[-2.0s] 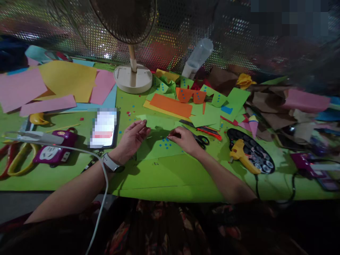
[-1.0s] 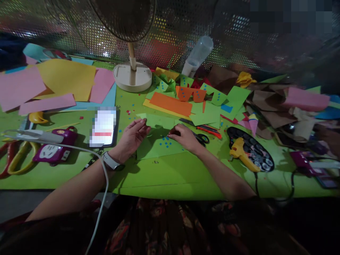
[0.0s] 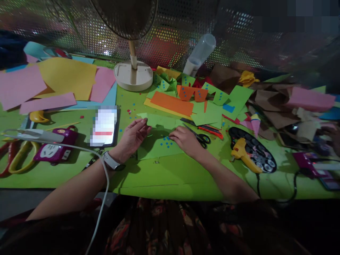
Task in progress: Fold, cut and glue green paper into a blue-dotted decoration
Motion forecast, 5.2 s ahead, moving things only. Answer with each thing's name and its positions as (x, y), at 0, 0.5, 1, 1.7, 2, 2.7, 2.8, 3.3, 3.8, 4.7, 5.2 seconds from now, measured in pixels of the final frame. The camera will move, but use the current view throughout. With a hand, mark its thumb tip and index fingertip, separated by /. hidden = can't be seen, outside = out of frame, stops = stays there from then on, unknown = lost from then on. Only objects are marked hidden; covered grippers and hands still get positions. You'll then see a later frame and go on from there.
left hand: (146, 121)/(142, 120) (147, 121)/(142, 121) (147, 120)/(141, 121) (155, 128)/(150, 127) (155, 129)/(151, 127) (157, 132)/(149, 129) (158, 132)/(150, 129) stops
right hand: (170, 137)/(169, 139) (175, 138)/(168, 141) (174, 134)/(172, 136) (162, 125)/(163, 126) (163, 125)/(163, 126) (162, 127)/(162, 129) (161, 127)/(161, 129) (161, 129)/(159, 130) (161, 129)/(159, 129) (161, 128)/(160, 130) (162, 128)/(163, 126)

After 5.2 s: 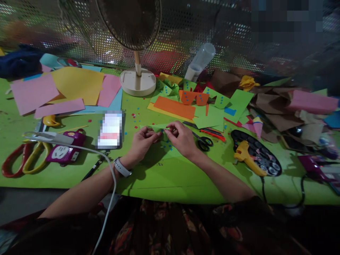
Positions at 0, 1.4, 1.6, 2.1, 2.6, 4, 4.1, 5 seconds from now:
green paper glasses cutout: (159, 128) (163, 137) (163, 131) (170, 131) (165, 132) (167, 131) (167, 131) (166, 128)
yellow hot glue gun: (245, 155) (245, 155) (245, 155) (245, 155) (245, 155) (244, 152) (248, 153) (186, 140)
small blue paper dot: (162, 130) hidden hidden (160, 126) hidden (160, 125) stops
left hand: (164, 134)/(154, 134) (161, 133)/(155, 122) (159, 129)/(155, 122) (162, 133)/(156, 133) (167, 139)/(162, 139) (161, 131)/(158, 132) stops
right hand: (166, 131)/(166, 129) (166, 136)/(167, 138) (168, 134)/(169, 137) (211, 139)/(208, 133) (165, 130)/(168, 131) (244, 161)/(247, 152) (246, 160)/(249, 153) (176, 146)/(176, 143)

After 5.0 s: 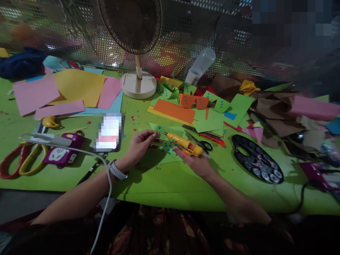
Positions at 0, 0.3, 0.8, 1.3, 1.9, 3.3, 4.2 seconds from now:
yellow hot glue gun: (184, 145) (184, 145) (183, 145) (183, 144) (182, 143) (182, 146) (249, 161)
small blue paper dot: (158, 127) (158, 128) (159, 128) (159, 128) (160, 128) (162, 130) (154, 121)
left hand: (160, 134)/(157, 136) (160, 135)/(159, 136) (160, 136)/(159, 137) (161, 136)/(159, 137) (161, 136)/(158, 136) (161, 138)/(159, 138) (154, 129)/(150, 129)
right hand: (175, 150)/(174, 147) (174, 150)/(176, 150) (174, 150)/(175, 149) (174, 150)/(175, 149) (174, 150)/(176, 150) (176, 151)/(184, 155) (247, 168)/(258, 156)

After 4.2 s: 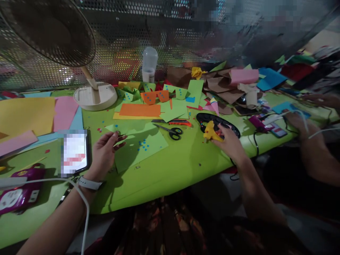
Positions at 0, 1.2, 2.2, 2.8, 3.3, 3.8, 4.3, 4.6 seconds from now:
green paper glasses cutout: (125, 130) (125, 129) (126, 129) (126, 129) (126, 128) (119, 127) (122, 129) (123, 129)
small blue paper dot: (116, 126) (116, 126) (116, 127) (116, 128) (117, 127) (108, 126) (113, 128) (113, 128)
right hand: (213, 138)/(217, 126) (147, 138)/(147, 140) (146, 138)/(146, 139) (145, 148)/(143, 137) (156, 122)/(145, 129) (152, 128)/(151, 128) (149, 131)/(148, 133) (150, 130)/(149, 132)

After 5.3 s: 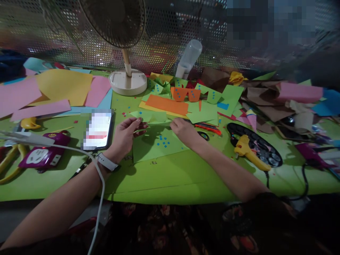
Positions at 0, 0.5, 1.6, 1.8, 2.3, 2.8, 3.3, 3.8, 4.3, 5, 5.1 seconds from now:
green paper glasses cutout: (149, 117) (150, 118) (155, 124) (156, 125) (154, 128) (154, 127) (154, 127) (155, 127) (156, 127) stops
small blue paper dot: (140, 113) (142, 114) (150, 118) (154, 121) hidden hidden hidden hidden hidden hidden hidden
small blue paper dot: hidden (172, 124) (169, 124) (163, 127) (160, 128) stops
left hand: (143, 120)/(141, 121) (146, 120)/(143, 122) (152, 125)/(148, 126) (157, 130)/(152, 130) (159, 133)/(152, 133) (159, 133)/(153, 135) stops
right hand: (177, 126)/(170, 129) (171, 124)/(171, 125) (168, 126)/(169, 126) (163, 129)/(163, 128) (161, 129)/(161, 129) (161, 129)/(160, 130) (162, 129)/(161, 130) (162, 129)/(162, 128) (167, 124)/(166, 123) (166, 128)/(164, 116) (166, 128)/(165, 116)

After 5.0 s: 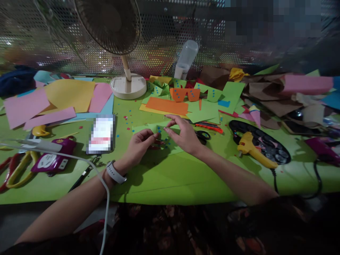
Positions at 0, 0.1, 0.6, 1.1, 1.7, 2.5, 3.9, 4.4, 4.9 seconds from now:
green paper glasses cutout: (157, 130) (157, 130) (156, 129) (156, 129) (156, 129) (163, 126) stops
yellow hot glue gun: (251, 147) (251, 147) (251, 147) (251, 147) (251, 147) (251, 147) (249, 145) (252, 142) (202, 130)
left hand: (160, 135)/(154, 137) (160, 135)/(155, 137) (160, 135)/(155, 138) (160, 135)/(155, 138) (160, 136)/(156, 139) (154, 131)/(155, 130) (150, 125)/(151, 128) (152, 127)/(151, 130) (153, 128)/(152, 131)
right hand: (166, 129)/(163, 117) (165, 129)/(164, 117) (164, 131)/(163, 118) (164, 132)/(162, 119) (164, 132)/(161, 122) (172, 125)/(168, 116) (247, 149)/(250, 140) (257, 150)/(257, 139) (193, 141)/(190, 139)

